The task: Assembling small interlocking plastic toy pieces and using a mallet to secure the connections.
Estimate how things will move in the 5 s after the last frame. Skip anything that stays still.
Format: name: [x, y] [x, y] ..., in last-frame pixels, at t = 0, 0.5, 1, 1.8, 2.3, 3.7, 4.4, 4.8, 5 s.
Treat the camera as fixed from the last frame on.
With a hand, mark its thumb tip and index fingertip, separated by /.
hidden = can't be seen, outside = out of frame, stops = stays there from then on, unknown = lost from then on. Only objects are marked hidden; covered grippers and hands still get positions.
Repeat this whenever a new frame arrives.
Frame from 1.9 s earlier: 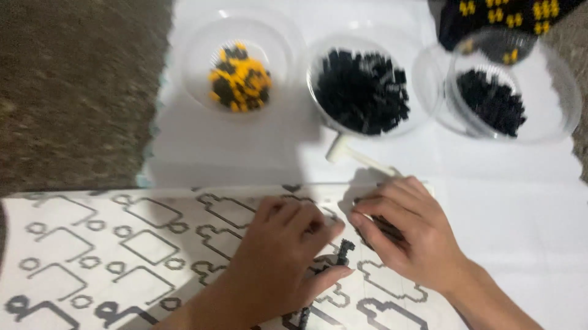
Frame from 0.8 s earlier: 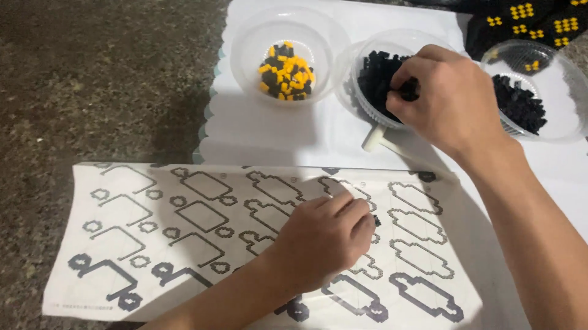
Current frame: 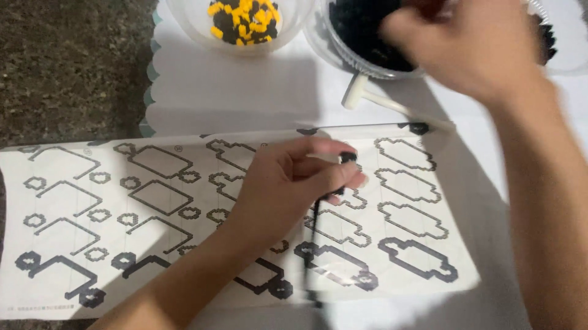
long black brick assembly: [314, 225] [369, 227] [356, 230] [328, 233] [332, 250] [384, 213] [383, 207] [391, 209] [388, 205]
small black toy brick: hidden [427, 162] [377, 199] hidden hidden hidden hidden [405, 149] [402, 146]
left hand: [354, 174]/[358, 156] [364, 176]/[365, 150] [373, 181]/[371, 189] [338, 144]/[322, 180] [331, 159]/[339, 169] [359, 170]/[367, 155] [351, 171]/[348, 169] [361, 176]/[366, 178] [364, 167]/[377, 172]
right hand: [408, 26]/[423, 31] [422, 177]/[434, 169] [374, 213]/[380, 195] [423, 148]/[427, 149] [331, 162]/[337, 149] [377, 236]/[403, 234] [398, 147]/[363, 116] [403, 165]/[395, 149] unknown

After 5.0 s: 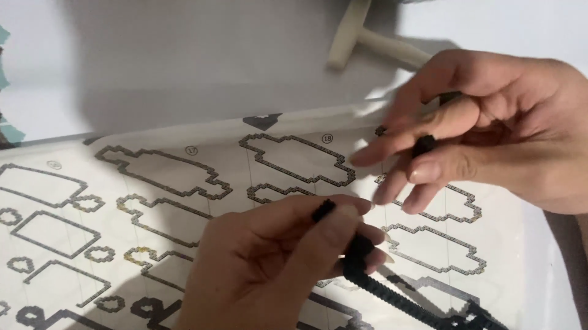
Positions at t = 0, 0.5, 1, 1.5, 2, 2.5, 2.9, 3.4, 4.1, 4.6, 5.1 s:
long black brick assembly: [390, 295] [353, 293] [306, 291] [297, 298] [299, 309] [291, 311] [292, 322] outside outside outside outside
small black toy brick: [425, 157] [414, 145] [404, 134] [352, 195] [350, 200] [366, 182] [349, 205] [341, 209] [344, 207] [346, 202] [338, 207]
left hand: [346, 213]/[374, 208] [338, 205]/[354, 201] [334, 211]/[348, 176] [331, 224]/[346, 186] [321, 219]/[341, 193] [331, 235]/[339, 187] [346, 256]/[364, 217] [334, 270]/[358, 220] [317, 275]/[353, 220] [317, 277]/[349, 221] [312, 270]/[346, 216]

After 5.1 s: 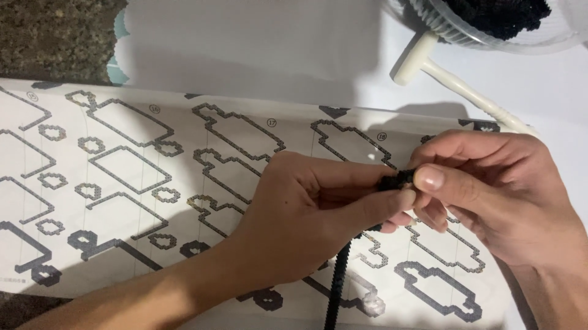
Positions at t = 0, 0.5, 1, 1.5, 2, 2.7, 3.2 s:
long black brick assembly: [339, 270] [335, 271] [334, 269] [335, 273] [335, 272] [351, 256] [345, 268]
small black toy brick: [406, 176] [399, 179] [399, 177] [394, 179] [393, 175] [424, 170] [410, 163]
left hand: [403, 204]/[418, 180] [401, 202]/[411, 185] [400, 203]/[413, 184] [391, 196]/[408, 196] [392, 194]/[409, 194] [368, 151]/[387, 151] [394, 193]/[364, 75]
right hand: [421, 178]/[406, 176] [411, 180]/[398, 185] [410, 181]/[397, 176] [407, 180]/[394, 191] [399, 181]/[386, 201] [437, 164]/[434, 169] [477, 128]/[484, 97]

